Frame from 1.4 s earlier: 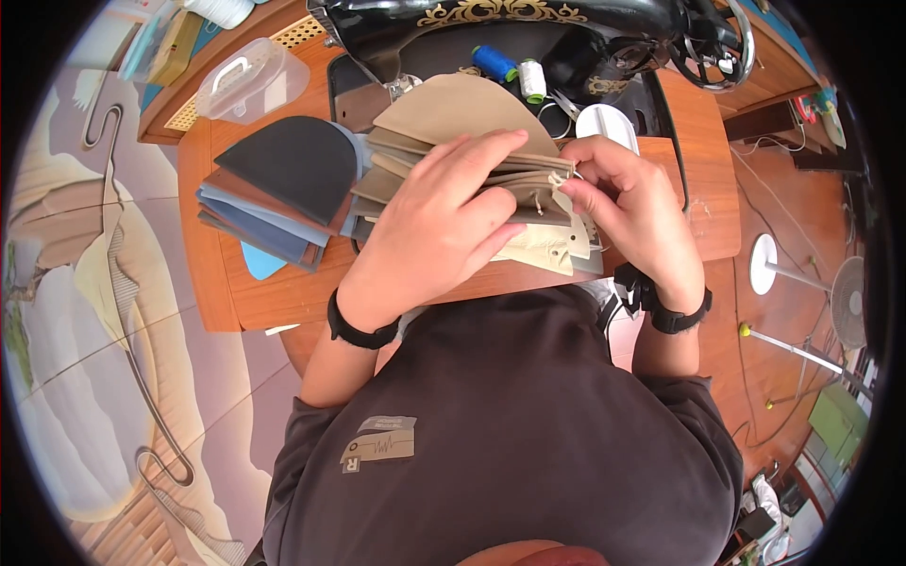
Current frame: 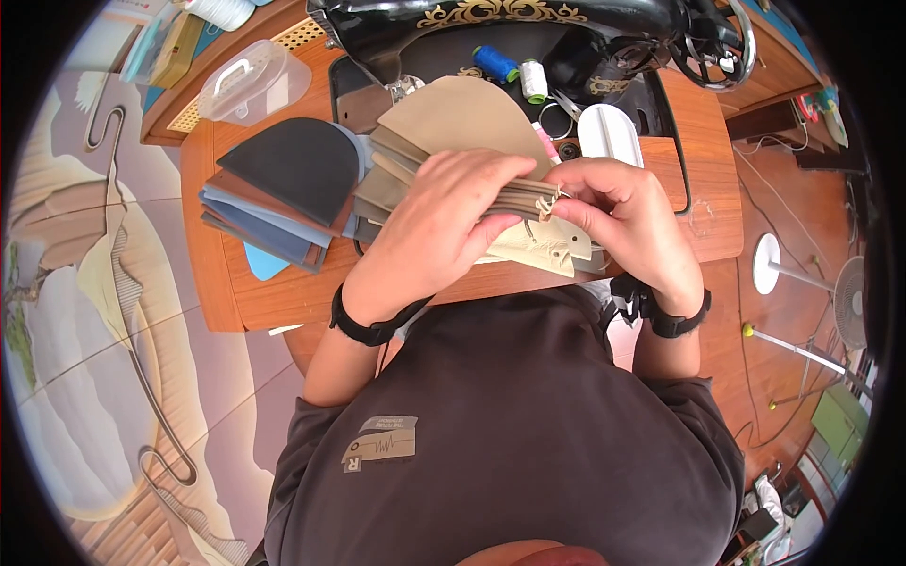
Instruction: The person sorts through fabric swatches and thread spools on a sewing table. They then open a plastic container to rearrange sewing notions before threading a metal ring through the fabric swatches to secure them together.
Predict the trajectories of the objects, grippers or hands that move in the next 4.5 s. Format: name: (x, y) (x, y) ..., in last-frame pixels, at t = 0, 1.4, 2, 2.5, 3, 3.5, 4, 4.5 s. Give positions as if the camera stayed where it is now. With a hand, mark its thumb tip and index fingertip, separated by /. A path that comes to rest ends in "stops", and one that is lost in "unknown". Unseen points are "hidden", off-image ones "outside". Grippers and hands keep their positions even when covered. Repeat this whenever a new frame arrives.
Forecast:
bunch of tan and brown fabric swatches: (488, 173) (491, 161) (481, 154) (483, 166) (483, 176) (486, 176) (491, 187) (488, 184)
open metal binder ring: (552, 201) (526, 202) (521, 183) (530, 196) (528, 205) (543, 160) (553, 155) hidden
cream fabric swatch: (535, 243) (526, 230) (521, 218) (521, 225) (519, 231) (514, 234) (516, 236) (520, 219)
left hand: (502, 219)/(527, 166) (507, 189)/(504, 150) (505, 178)/(496, 139) (505, 194)/(505, 152) (498, 199)/(524, 154) (503, 210)/(517, 162) (509, 216)/(530, 172) (515, 222)/(515, 155)
right hand: (556, 205)/(548, 187) (573, 224)/(575, 213) (559, 205)/(547, 188) (560, 214)/(556, 200) (562, 225)/(550, 212) (550, 230)/(543, 216) (549, 225)/(544, 211) (537, 200)/(538, 184)

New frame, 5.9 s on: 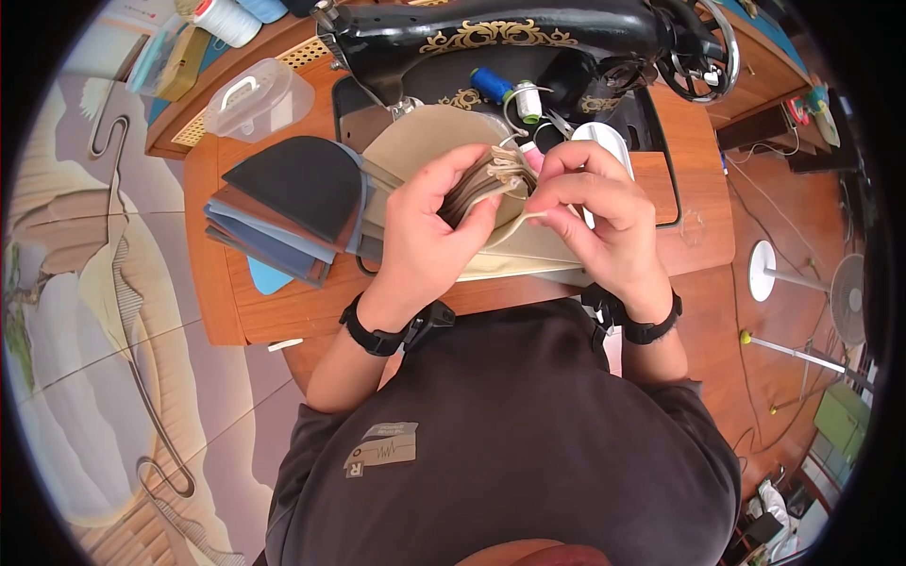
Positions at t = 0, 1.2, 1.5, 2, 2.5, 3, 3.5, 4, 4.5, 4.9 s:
bunch of tan and brown fabric swatches: (474, 184) (485, 184) (483, 181) (465, 176) (489, 187) (496, 188) (494, 178) (493, 182) (503, 191) (499, 195)
open metal binder ring: (515, 120) (535, 125) (531, 119) (494, 102) (515, 116) (531, 122) (514, 101) (525, 104) (526, 118) (531, 127)
cream fabric swatch: (507, 229) (499, 204) (493, 202) (486, 211) (503, 221) (528, 212) hidden hidden hidden hidden
beige fabric swatch: (531, 249) (531, 249) (531, 249) (531, 249) (531, 249) (555, 223) (530, 223) (524, 227) (522, 219) (509, 209)
left hand: (496, 198)/(487, 149) (509, 213)/(496, 146) (501, 202)/(493, 141) (473, 197)/(466, 143) (495, 207)/(487, 155) (508, 205)/(502, 150) (505, 192)/(497, 139) (501, 197)/(497, 145) (519, 218)/(513, 160) (505, 220)/(488, 152)
right hand: (540, 212)/(533, 203) (535, 199)/(536, 181) (524, 213)/(526, 196) (602, 261)/(601, 237) (600, 273)/(606, 245) (588, 229)/(586, 217) (557, 212)/(556, 197) (552, 222)/(551, 207) (537, 218)/(544, 206) (541, 220)/(541, 201)

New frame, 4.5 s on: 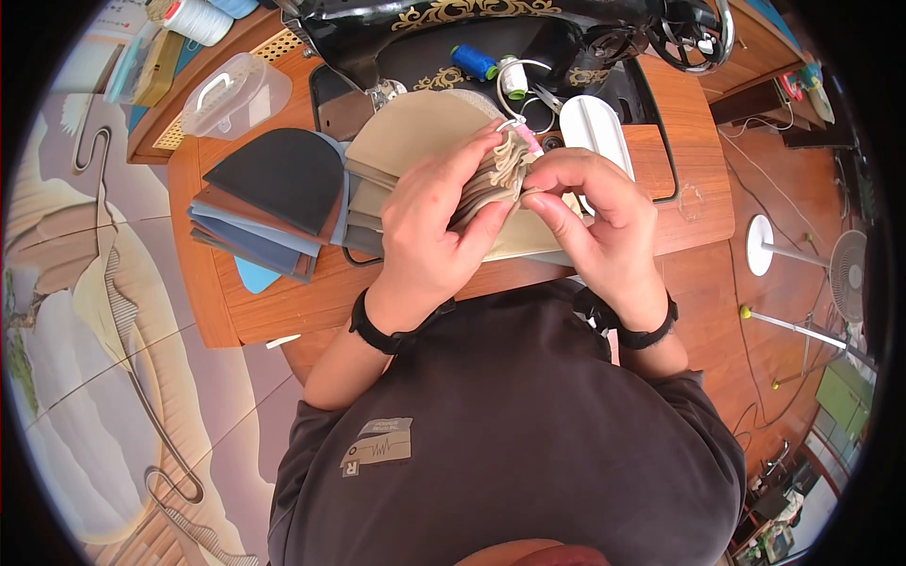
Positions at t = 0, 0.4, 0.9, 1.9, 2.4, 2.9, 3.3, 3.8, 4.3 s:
bunch of tan and brown fabric swatches: (488, 170) (484, 174) (478, 168) (408, 158) (469, 162) (482, 161) (497, 157) (492, 158) (492, 164)
open metal binder ring: (510, 91) (516, 101) (519, 96) (512, 91) (513, 85) (519, 87) (526, 85) (531, 90) (541, 107)
pale yellow fabric swatch: (524, 236) (524, 236) (527, 216) (519, 220) (517, 196) (515, 191) (533, 187) (523, 191) (518, 196)
left hand: (507, 198)/(497, 135) (493, 200)/(470, 129) (496, 190)/(485, 127) (500, 182)/(493, 116) (497, 178)/(489, 115) (497, 171)/(492, 110) (503, 170)/(505, 110) (508, 173)/(507, 114) (500, 184)/(508, 125)
right hand: (527, 197)/(534, 183) (530, 199)/(529, 178) (593, 239)/(588, 225) (567, 203)/(552, 193) (552, 178)/(557, 155) (539, 167)/(542, 152) (553, 175)/(555, 150) (544, 176)/(549, 151) (546, 170)/(546, 150)

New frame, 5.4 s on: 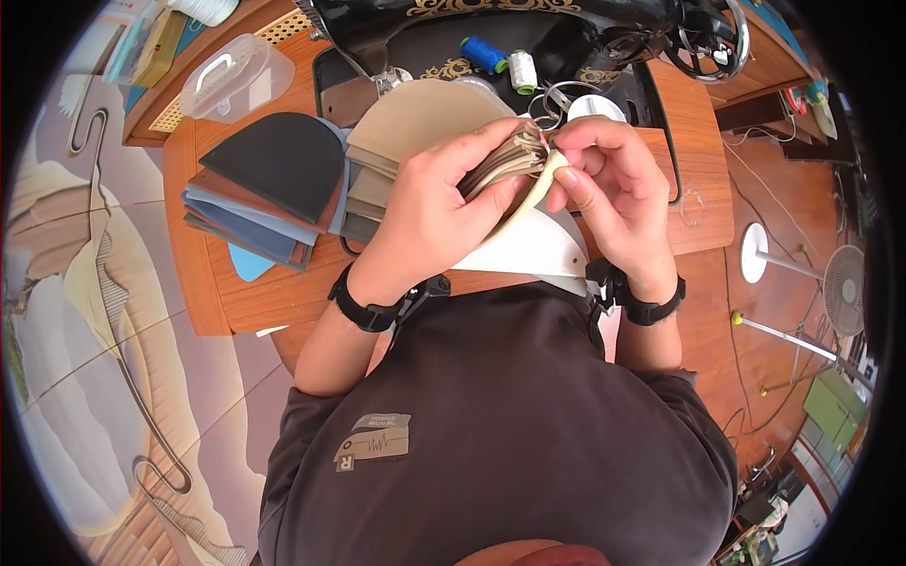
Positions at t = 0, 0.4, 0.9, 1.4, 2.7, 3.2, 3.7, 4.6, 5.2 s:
open metal binder ring: (558, 103) (556, 103) (557, 103) (560, 98) (537, 84) (532, 77) (540, 89) (552, 98) (554, 102)
pale yellow fabric swatch: (535, 192) (527, 191) (518, 214) (532, 199) (533, 201) (530, 207) (525, 198) (531, 209) (525, 199)
right hand: (561, 174)/(558, 146) (541, 189)/(551, 166) (540, 205)/(545, 174) (561, 150)/(549, 133) (557, 182)/(559, 162) (556, 184)/(561, 163) (557, 173)/(555, 164) (551, 195)/(552, 178) (545, 172)/(549, 161)

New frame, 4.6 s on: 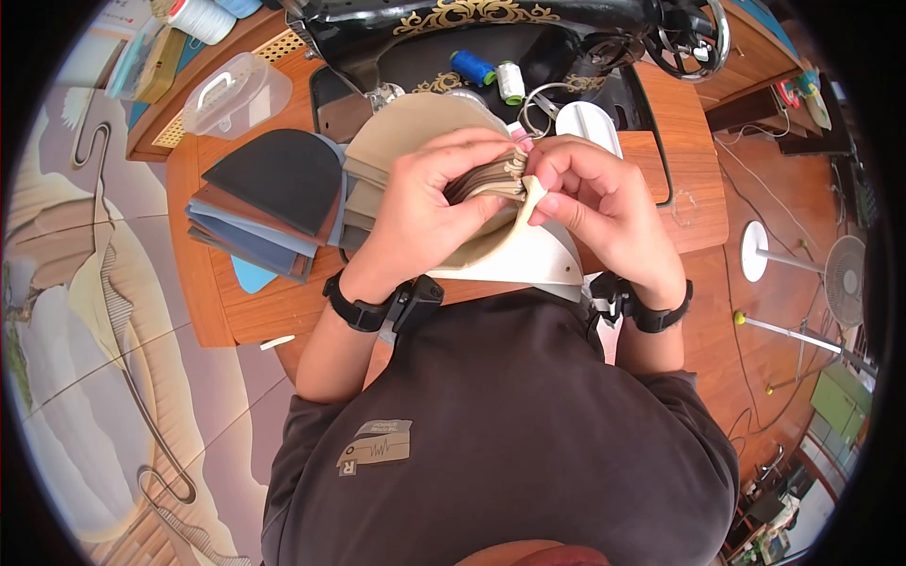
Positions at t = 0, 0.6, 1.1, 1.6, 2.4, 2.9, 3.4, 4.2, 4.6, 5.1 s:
bunch of tan and brown fabric swatches: (487, 177) (484, 172) (478, 159) (477, 170) (474, 168) (457, 199) (451, 192) (453, 187) (447, 183) (455, 187)
open metal binder ring: (535, 108) (538, 110) (524, 99) (515, 94) (517, 101) (496, 107) (443, 113) (406, 154) (406, 208) (403, 191)
pale yellow fabric swatch: (518, 215) (512, 206) (504, 196) (501, 206) (494, 216) (488, 226) (479, 232) (487, 237) (485, 237) (491, 242)
left hand: (497, 202)/(516, 146) (494, 196)/(508, 138) (497, 180)/(497, 133) (491, 196)/(497, 134) (492, 186)/(503, 115) (485, 131)/(493, 131) (441, 146)/(453, 141) (440, 183)/(440, 178) (435, 219)/(429, 211) (438, 211)/(439, 198)
right hand: (537, 201)/(537, 185) (530, 180)/(534, 169) (524, 182)/(530, 163) (522, 189)/(532, 174) (521, 195)/(526, 180) (520, 209)/(518, 192) (500, 212)/(508, 198) (505, 228)/(515, 211) stops

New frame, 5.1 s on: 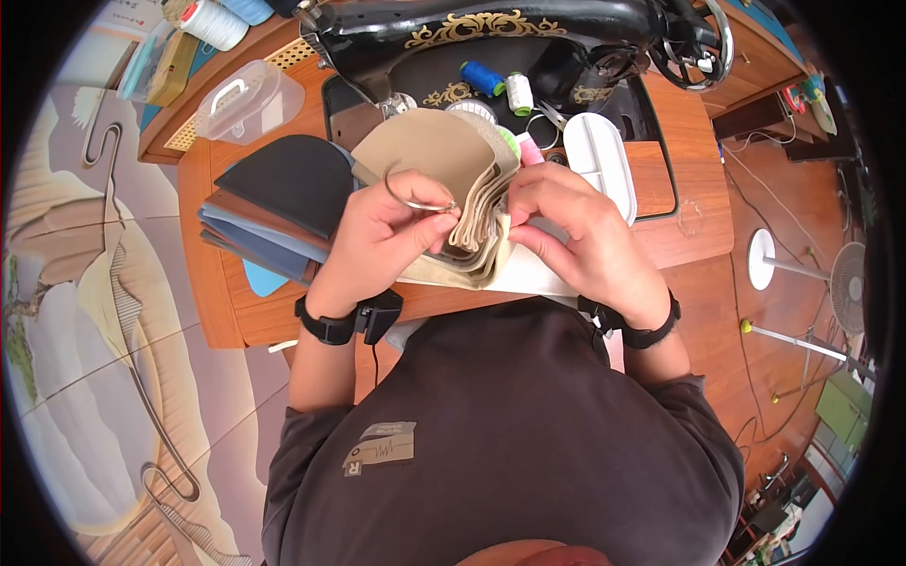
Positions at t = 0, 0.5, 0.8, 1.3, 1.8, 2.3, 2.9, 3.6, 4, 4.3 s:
bunch of tan and brown fabric swatches: (464, 198) (463, 208) (466, 209) (485, 182) (475, 179) (471, 161) (479, 172) (422, 159) (473, 174) (475, 173)
open metal binder ring: (413, 201) (405, 192) (408, 179) (453, 108) (459, 109) (439, 95) (450, 89) (484, 101) (465, 101) (462, 99)
pale yellow fabric swatch: (498, 252) (495, 250) (495, 251) (506, 199) (489, 223) (484, 216) (498, 216) (486, 223) (480, 227) (475, 231)
white fabric swatch: (524, 273) (524, 273) (524, 273) (524, 273) (524, 273) (511, 255) (510, 229) (487, 247) (480, 253) (491, 241)
thin gray fabric swatch: hidden hidden hidden (549, 233) (529, 204) (525, 186) (529, 192) hidden hidden hidden
left hand: (447, 221)/(449, 209) (441, 195)/(453, 199) (438, 186)/(457, 190) (512, 203)/(498, 141) (505, 201)/(495, 148) (501, 182)/(485, 132) (502, 191)/(494, 135) (493, 203)/(500, 150) (494, 201)/(495, 149) (492, 198)/(494, 145)
right hand: (516, 237)/(522, 220) (514, 230)/(520, 215) (513, 229)/(521, 217) (532, 206)/(540, 189) (544, 206)/(545, 183) (593, 261)/(585, 249) (542, 202)/(545, 181) (540, 194)/(540, 175) (534, 201)/(528, 178) (532, 182)/(532, 168)

